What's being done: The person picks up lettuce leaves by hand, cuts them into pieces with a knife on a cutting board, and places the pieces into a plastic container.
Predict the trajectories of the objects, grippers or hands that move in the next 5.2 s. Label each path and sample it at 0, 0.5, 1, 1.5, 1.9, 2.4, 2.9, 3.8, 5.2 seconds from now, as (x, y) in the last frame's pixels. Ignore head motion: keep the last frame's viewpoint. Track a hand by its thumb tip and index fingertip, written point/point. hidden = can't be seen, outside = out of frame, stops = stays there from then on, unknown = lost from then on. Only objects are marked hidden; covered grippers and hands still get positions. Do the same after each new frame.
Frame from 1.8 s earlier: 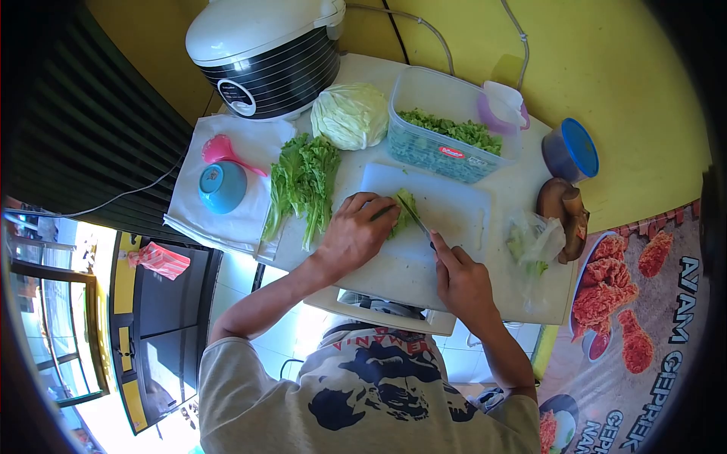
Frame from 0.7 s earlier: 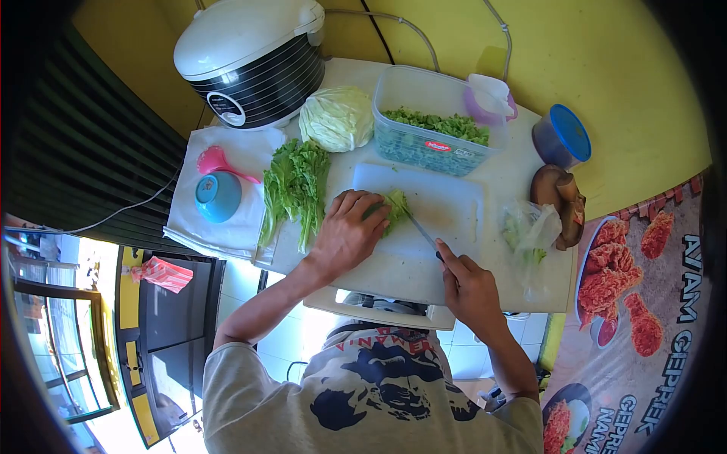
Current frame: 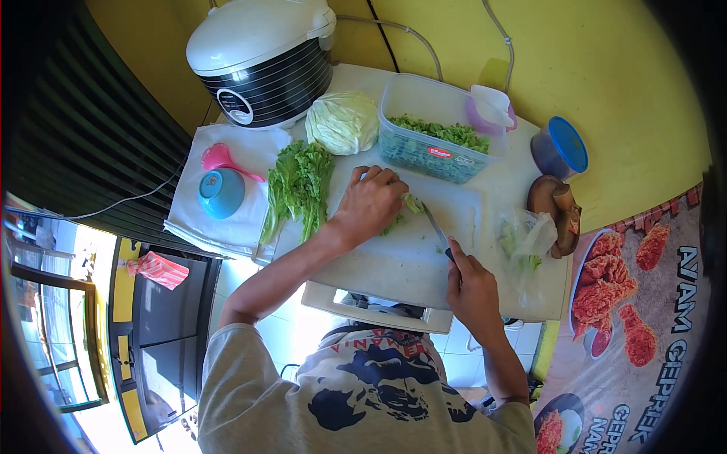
black-handled knife: (440, 233) (454, 198) (447, 210) (430, 231) (429, 227) (432, 214) (562, 224) (520, 225) (428, 226)
small handful of lettuce leaves: (392, 221) (392, 221) (392, 221) (392, 221) (392, 221) (392, 221) (392, 221) (386, 215) (409, 219)
left hand: (397, 201)/(402, 190) (424, 227)/(428, 218) (417, 210)/(411, 206) (410, 208)/(408, 207) (408, 208)/(405, 204) (407, 207)/(409, 201) (417, 194)/(421, 189) (379, 207)/(379, 195) (401, 214)/(402, 200)
right hand: (451, 267)/(450, 238) (436, 234)/(444, 208) (445, 239)/(455, 203) (434, 285)/(438, 239) (435, 281)/(437, 235) (435, 232)/(441, 220) (552, 248)/(552, 250) (507, 246)/(508, 247) (438, 264)/(435, 228)

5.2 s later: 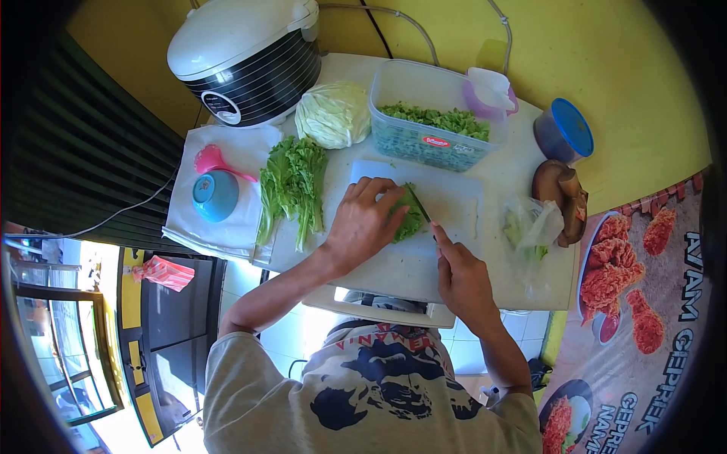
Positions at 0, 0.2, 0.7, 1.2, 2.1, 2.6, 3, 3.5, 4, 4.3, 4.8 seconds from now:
black-handled knife: (427, 219) (427, 221) (417, 208) (442, 250) (500, 207) (557, 233) (496, 208) (426, 189) (424, 215) (416, 218) (404, 202)
small handful of lettuce leaves: (406, 216) (407, 214) (405, 214) (407, 219) (395, 221) (400, 205) (402, 211) (397, 220) (392, 201) stops
left hand: (399, 208)/(399, 194) (400, 220)/(403, 204) (399, 220)/(402, 205) (398, 221)/(401, 205) (386, 211)/(389, 199) (387, 195)/(395, 178) (395, 204)/(393, 189) (399, 208)/(403, 171) (389, 215)/(394, 192) (389, 226)/(390, 201) (388, 228)/(392, 201)
right hand: (440, 259)/(435, 222) (444, 261)/(434, 228) (434, 246)/(426, 213) (461, 290)/(452, 260) (498, 232)/(501, 223) (551, 257)/(554, 249) (489, 234)/(491, 227) (412, 221)/(419, 220) (436, 248)/(433, 214) (432, 252)/(425, 218) (421, 242)/(414, 203)

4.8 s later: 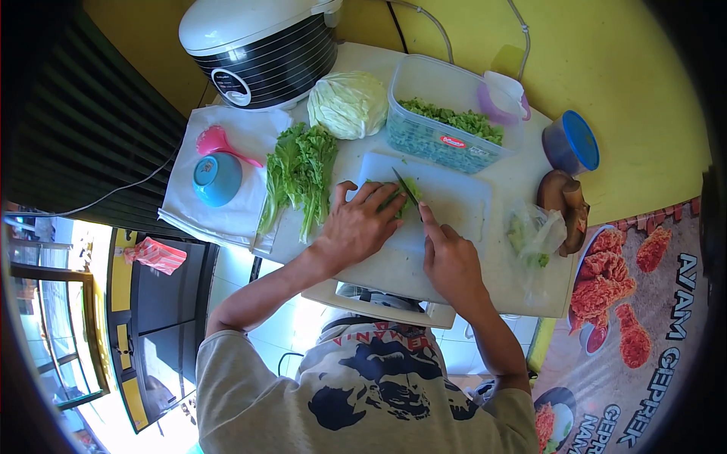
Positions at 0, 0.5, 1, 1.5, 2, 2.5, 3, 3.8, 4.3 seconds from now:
black-handled knife: (413, 200) (437, 230) (441, 213) (410, 219) (404, 208) (423, 224) (412, 224) (386, 205) (415, 250)
small handful of lettuce leaves: (399, 197) (396, 198) (394, 201) (392, 201) (392, 201) (392, 202) (387, 204) (376, 196) (375, 206)
left hand: (396, 224)/(402, 198) (394, 224)/(399, 197) (384, 231)/(389, 192) (385, 233)/(386, 197) (386, 232)/(386, 199) (380, 207)/(382, 188) (372, 203)/(376, 190) (372, 213)/(372, 199) (370, 210)/(372, 196)
right hand: (428, 241)/(424, 202) (448, 267)/(446, 233) (449, 253)/(451, 218) (424, 260)/(420, 223) (418, 253)/(414, 213) (433, 267)/(434, 229) (423, 269)/(426, 228) (400, 249)/(397, 206) (429, 293)/(426, 254)

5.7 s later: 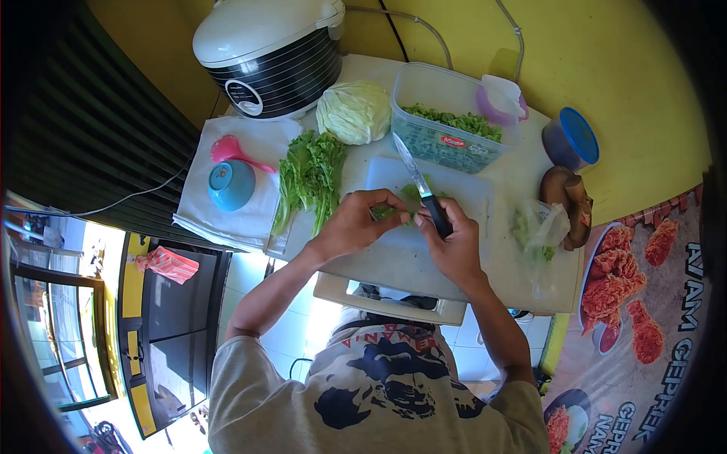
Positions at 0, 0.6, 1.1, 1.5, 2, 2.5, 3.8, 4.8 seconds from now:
black-handled knife: (423, 187) (412, 217) (420, 227) (416, 227) (415, 225) (416, 227) (408, 232) (417, 219)
small handful of lettuce leaves: (392, 211) (380, 207) (377, 203) stops
left hand: (400, 221)/(401, 212) (387, 207)/(379, 202) (388, 206)/(377, 200) (388, 206)/(377, 200) (388, 207)/(376, 201) (381, 201)/(373, 200) (375, 207)/(367, 196) (379, 206)/(367, 196)
right hand: (417, 218)/(426, 204) (426, 259)/(424, 223) (438, 267)/(432, 232) (438, 269)/(428, 233) (434, 263)/(426, 228) (433, 267)/(428, 230) (426, 274)/(419, 235) (431, 257)/(427, 222)

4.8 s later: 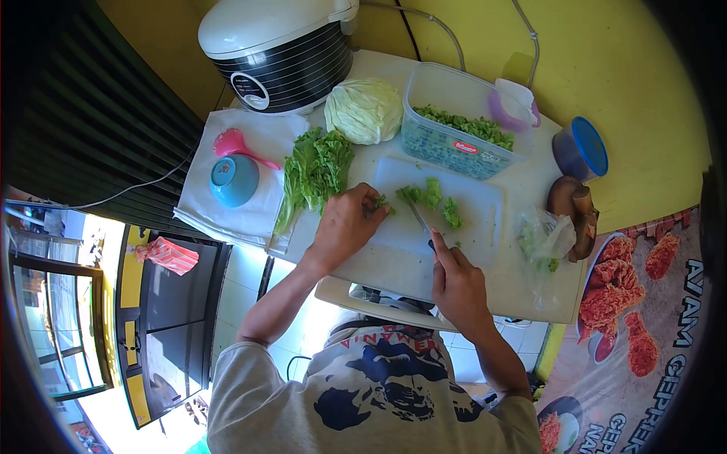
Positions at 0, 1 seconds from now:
black-handled knife: (424, 225) (416, 191)
small handful of lettuce leaves: (381, 205) (401, 214)
left hand: (385, 209)/(374, 198) (393, 219)/(388, 213)
right hand: (436, 264)/(434, 229) (417, 220)/(426, 189)

